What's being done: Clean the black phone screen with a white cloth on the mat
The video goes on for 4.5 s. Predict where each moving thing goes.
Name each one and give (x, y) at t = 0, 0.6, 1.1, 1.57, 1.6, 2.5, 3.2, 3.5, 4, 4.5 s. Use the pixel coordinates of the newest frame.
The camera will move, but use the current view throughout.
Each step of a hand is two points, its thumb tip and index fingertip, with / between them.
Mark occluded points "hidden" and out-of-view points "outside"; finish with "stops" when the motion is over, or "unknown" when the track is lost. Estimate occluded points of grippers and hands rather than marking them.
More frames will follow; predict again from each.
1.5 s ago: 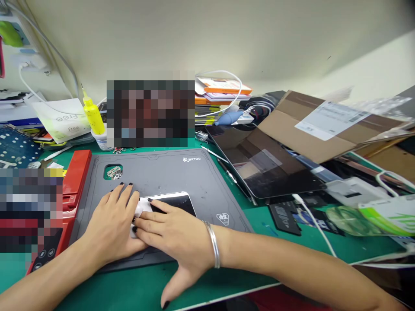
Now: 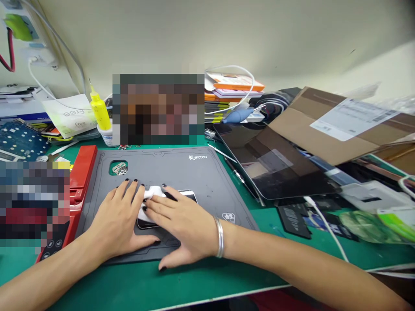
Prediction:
white cleaning cloth: (150, 200) (145, 210) (149, 204) (150, 200) (150, 200) (148, 203) (150, 201) (148, 205) stops
left hand: (151, 232)/(143, 190) (148, 228)/(141, 195) (149, 225)/(148, 194) (152, 225)/(153, 200) (152, 225)/(153, 200) (147, 222)/(151, 196) (150, 223)/(156, 203) (148, 223)/(150, 195) (151, 225)/(153, 201) (150, 225)/(155, 201)
right hand: (155, 279)/(143, 217) (157, 289)/(142, 225) (155, 273)/(143, 218) (155, 271)/(141, 213) (155, 271)/(141, 213) (155, 280)/(142, 215) (157, 280)/(141, 217) (157, 283)/(140, 215) (158, 289)/(140, 219) (156, 284)/(139, 217)

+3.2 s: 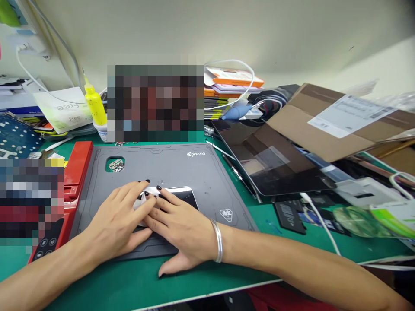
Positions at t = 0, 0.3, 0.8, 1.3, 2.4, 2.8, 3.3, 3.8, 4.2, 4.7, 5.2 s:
white cleaning cloth: (147, 198) (145, 203) (143, 206) (144, 204) stops
left hand: (147, 220)/(153, 200) (144, 220)/(147, 192) (147, 222)/(150, 198) (147, 222)/(152, 198) (142, 220)/(149, 194) (145, 221)/(151, 198) (143, 220)/(150, 196) stops
right hand: (154, 277)/(137, 214) (154, 280)/(137, 212) (154, 286)/(137, 217) (153, 281)/(135, 215) (153, 282)/(136, 215) (152, 281)/(136, 215) (151, 276)/(138, 213) stops

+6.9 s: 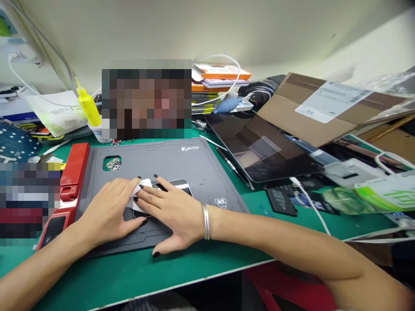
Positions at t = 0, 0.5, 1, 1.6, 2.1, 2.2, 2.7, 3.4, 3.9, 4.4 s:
right hand: (150, 258)/(135, 204) (155, 261)/(137, 212) (151, 260)/(135, 213) (144, 253)/(130, 201) (144, 250)/(128, 200) (143, 255)/(129, 204) (145, 253)/(133, 206) (141, 252)/(128, 202) (142, 247)/(134, 207) (140, 243)/(127, 203)

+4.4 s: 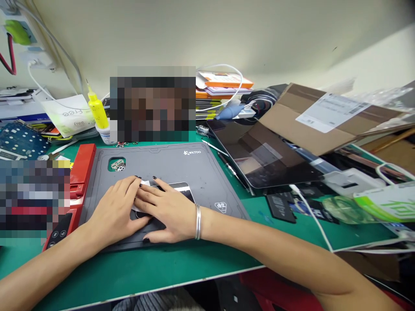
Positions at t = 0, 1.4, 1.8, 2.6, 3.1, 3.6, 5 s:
white cleaning cloth: (141, 192) (159, 191) (159, 195) (167, 199) (167, 198) (170, 193) (171, 193)
right hand: (143, 240)/(131, 200) (169, 225)/(160, 195) (170, 228)/(161, 201) (173, 229)/(168, 210) (173, 224)/(169, 207) (174, 218)/(169, 200) (171, 216)/(172, 204)

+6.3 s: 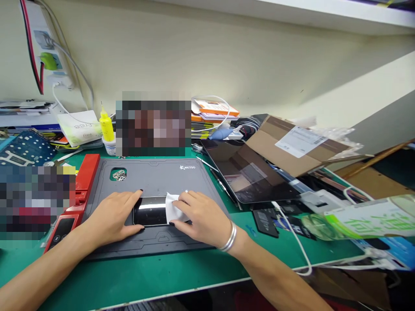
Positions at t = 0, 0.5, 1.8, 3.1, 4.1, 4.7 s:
white cleaning cloth: (174, 206) (174, 208) (157, 205) (167, 200) (173, 200) (171, 199)
right hand: (172, 219)/(175, 210) (172, 221)/(174, 209) (165, 245)/(158, 219) (164, 228)/(163, 209) (169, 221)/(170, 206) (169, 222)/(168, 206)

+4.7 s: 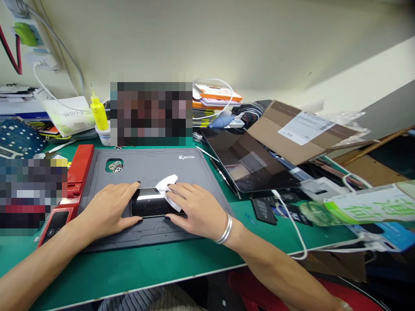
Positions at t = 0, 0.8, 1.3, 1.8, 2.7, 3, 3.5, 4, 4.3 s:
white cleaning cloth: (169, 190) (167, 190) (164, 191) (161, 189) (152, 194) (153, 194) (156, 196) stops
right hand: (167, 213)/(166, 196) (166, 213)/(166, 197) (166, 217)/(163, 199) (165, 220)/(160, 198) (161, 231)/(154, 204) (161, 229)/(154, 204) (162, 225)/(158, 204) stops

